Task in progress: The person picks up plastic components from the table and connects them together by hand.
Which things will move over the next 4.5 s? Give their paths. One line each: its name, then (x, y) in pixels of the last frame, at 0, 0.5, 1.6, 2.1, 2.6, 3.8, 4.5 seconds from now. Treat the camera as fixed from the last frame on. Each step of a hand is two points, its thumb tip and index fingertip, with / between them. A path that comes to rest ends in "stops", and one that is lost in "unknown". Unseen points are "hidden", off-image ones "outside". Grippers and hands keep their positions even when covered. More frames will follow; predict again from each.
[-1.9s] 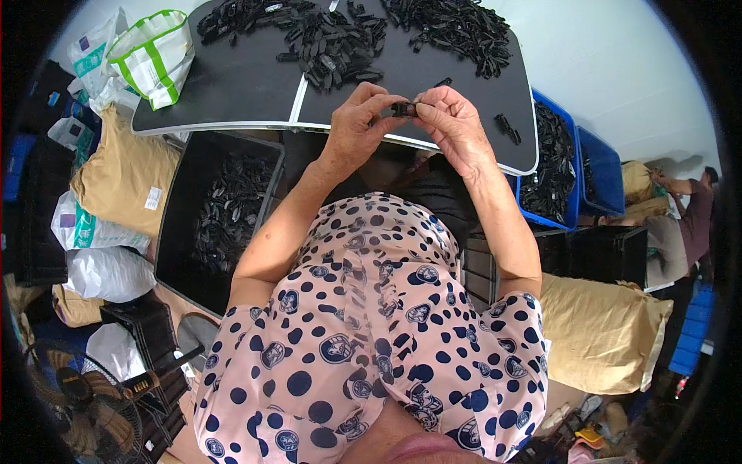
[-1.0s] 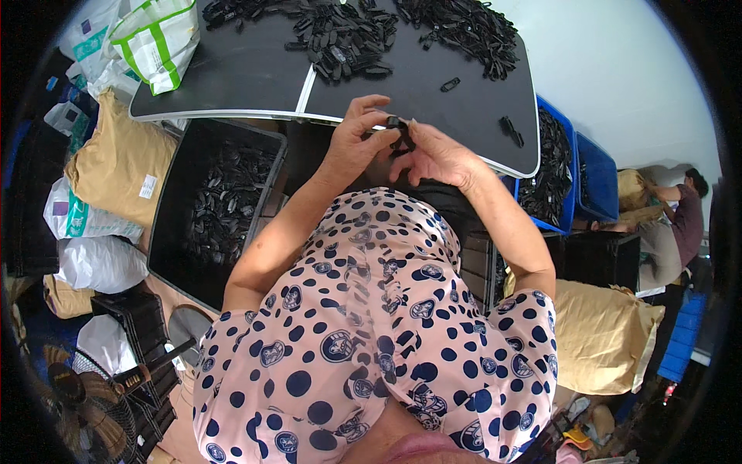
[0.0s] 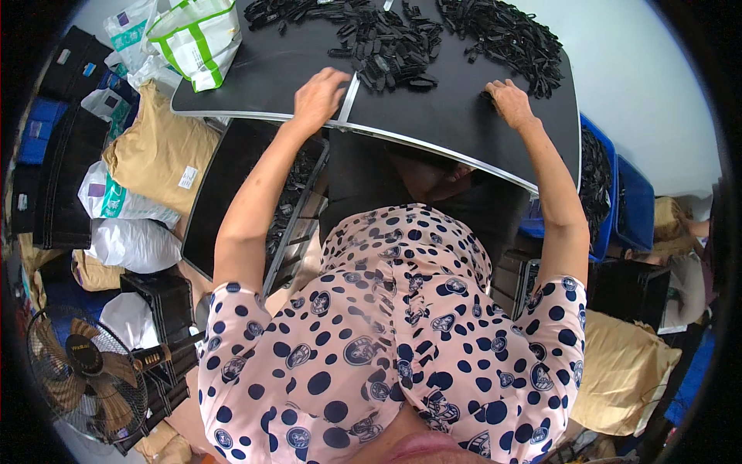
black slotted plastic piece: (488, 93) (472, 104) (450, 111) (440, 141) (442, 162) hidden hidden
black plastic clip half: hidden hidden (382, 94) (427, 133) (430, 155) hidden hidden
left hand: (341, 91)/(346, 80) (368, 88)/(369, 78) (381, 101)/(380, 85) (427, 145)/(428, 128) (428, 162)/(430, 147) (407, 83)/(407, 74) (435, 137)/(433, 121)
right hand: (499, 101)/(489, 88) (471, 99)/(469, 93) (456, 115)/(450, 110) (451, 134)/(444, 132) (445, 155)/(445, 158) (449, 111)/(455, 95) (460, 126)/(459, 122)

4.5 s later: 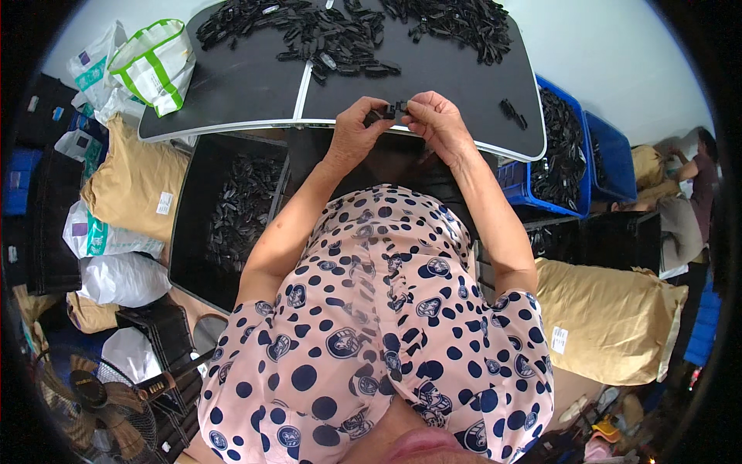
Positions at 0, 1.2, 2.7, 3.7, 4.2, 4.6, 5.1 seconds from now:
black slotted plastic piece: (402, 108) (382, 127) hidden hidden hidden hidden hidden
black plastic clip half: hidden hidden hidden (391, 106) (409, 116) (407, 121) (412, 127)
black slotted plastic piece: hidden hidden (464, 86) (455, 92) (424, 115) (420, 123) (420, 138)
left hand: (390, 120)/(385, 105) (375, 117)/(377, 110) (378, 91)/(380, 85) (393, 113)/(390, 101) (407, 127)/(405, 114) (405, 131)/(406, 117) (412, 137)/(414, 127)
right hand: (411, 104)/(410, 101) (387, 112)/(368, 133) (467, 94)/(463, 80) (448, 103)/(444, 87) (437, 110)/(436, 107) (431, 119)/(430, 118) (427, 125)/(412, 135)

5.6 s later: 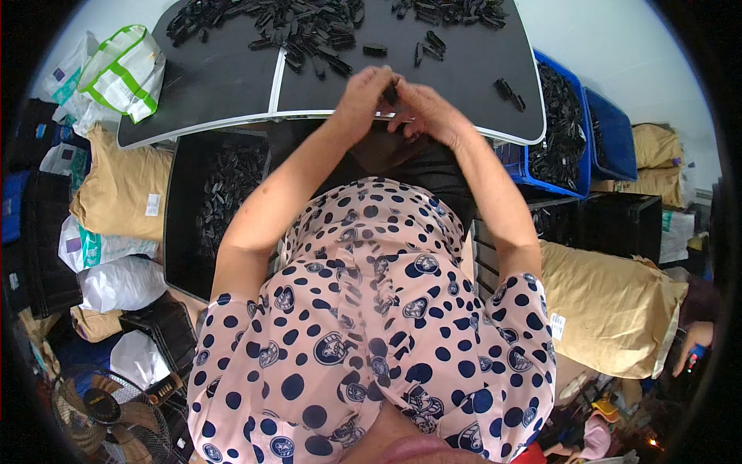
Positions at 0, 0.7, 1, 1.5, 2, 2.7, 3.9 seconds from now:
black plastic clip half: (374, 50) (382, 39) (382, 46) (401, 74) (394, 94) (375, 131) hidden
black slotted plastic piece: (419, 55) (413, 55) (422, 63) (416, 73) (408, 96) (386, 133) hidden
left hand: (390, 71)/(398, 74) (379, 39)/(359, 38) (381, 47)/(374, 37) (396, 77)/(406, 61) (395, 107)/(396, 86) (374, 134)/(374, 121) (258, 111)/(252, 96)
right hand: (401, 84)/(391, 93) (410, 64)/(419, 57) (419, 68)/(425, 61) (421, 77)/(416, 68) (422, 93)/(416, 81) (395, 127)/(400, 126) (439, 54)/(446, 50)

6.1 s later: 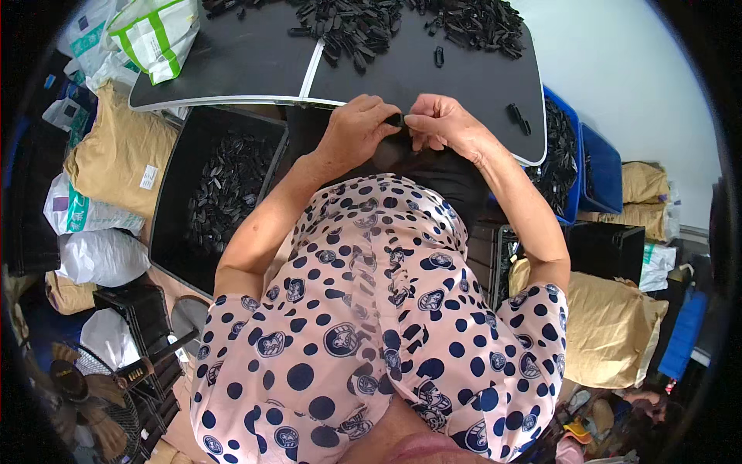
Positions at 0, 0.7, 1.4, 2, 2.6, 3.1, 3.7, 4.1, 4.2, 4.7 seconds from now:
black slotted plastic piece: (439, 56) (439, 56) (436, 64) (434, 96) (428, 113) (424, 140) (412, 132) (377, 110) (374, 109) hidden
black plastic clip half: hidden hidden (370, 71) (414, 96) (411, 111) (410, 138) (393, 122) (365, 110) (364, 114) hidden
left hand: (390, 127)/(396, 110) (388, 98)/(402, 99) (359, 78)/(369, 68) (410, 106)/(412, 90) (406, 119)/(409, 103) (407, 145)/(411, 130) (386, 123)/(395, 118) (372, 116)/(376, 101) (379, 124)/(381, 105) (238, 141)/(230, 121)
right hand: (408, 119)/(414, 120) (400, 100)/(383, 116) (433, 61)/(436, 54) (447, 94)/(446, 92) (434, 115)/(435, 118) (425, 141)/(428, 150) (414, 112)/(382, 135) (381, 109)/(372, 113) (418, 70)/(420, 60) (464, 51)/(468, 43)

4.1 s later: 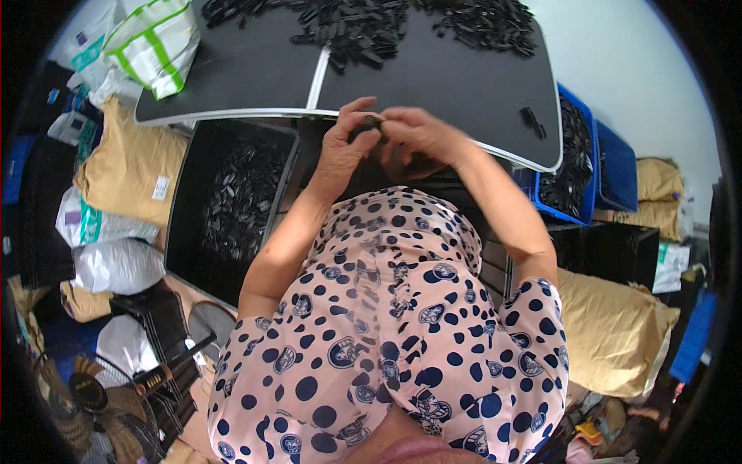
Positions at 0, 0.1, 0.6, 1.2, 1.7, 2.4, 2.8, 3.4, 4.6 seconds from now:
black slotted plastic piece: hidden hidden (470, 44) (449, 59) (429, 94) (416, 114) (417, 135) (395, 122) hidden
black plastic clip half: hidden hidden hidden (334, 66) (388, 93) (403, 112) (405, 134) (388, 107) hidden
left hand: (373, 129)/(377, 113) (381, 137)/(382, 118) (243, 156)/(233, 137) (333, 70)/(337, 61) (390, 99)/(394, 85) (401, 122)/(405, 105) (404, 145)/(404, 126) (384, 111)/(400, 109) (399, 103)/(400, 91)
right hand: (383, 121)/(375, 124) (420, 75)/(423, 63) (469, 49)/(472, 41) (456, 62)/(452, 53) (437, 95)/(437, 85) (428, 109)/(425, 104) (418, 136)/(422, 139) (405, 115)/(384, 132) (467, 91)/(457, 82)

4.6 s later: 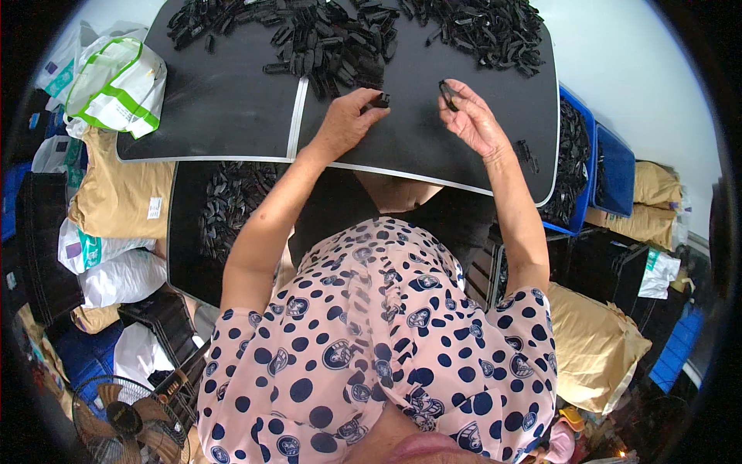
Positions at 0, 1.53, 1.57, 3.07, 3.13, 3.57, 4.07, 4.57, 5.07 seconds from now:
black plastic clip half: (379, 101) (398, 133) (396, 132) hidden hidden hidden hidden hidden hidden
black slotted plastic piece: (448, 96) (409, 140) (407, 142) hidden hidden hidden hidden hidden hidden
black slotted plastic piece: hidden hidden hidden hidden hidden (483, 93) (456, 120) (427, 122) (416, 129)
black plastic clip half: hidden hidden hidden hidden hidden hidden (368, 79) (401, 119) (402, 127)
left hand: (382, 113)/(383, 99) (395, 143)/(398, 128) (393, 144)/(397, 131) (255, 130)/(251, 117) (302, 115)/(305, 101) (462, 129)/(469, 119) (363, 91)/(365, 79) (395, 117)/(400, 106) (400, 136)/(405, 120)
right hand: (454, 98)/(443, 86) (411, 131)/(399, 138) (405, 137)/(392, 145) (472, 60)/(475, 48) (477, 58)/(479, 47) (483, 92)/(483, 80) (462, 120)/(455, 114) (440, 121)/(431, 115) (426, 126)/(420, 123)

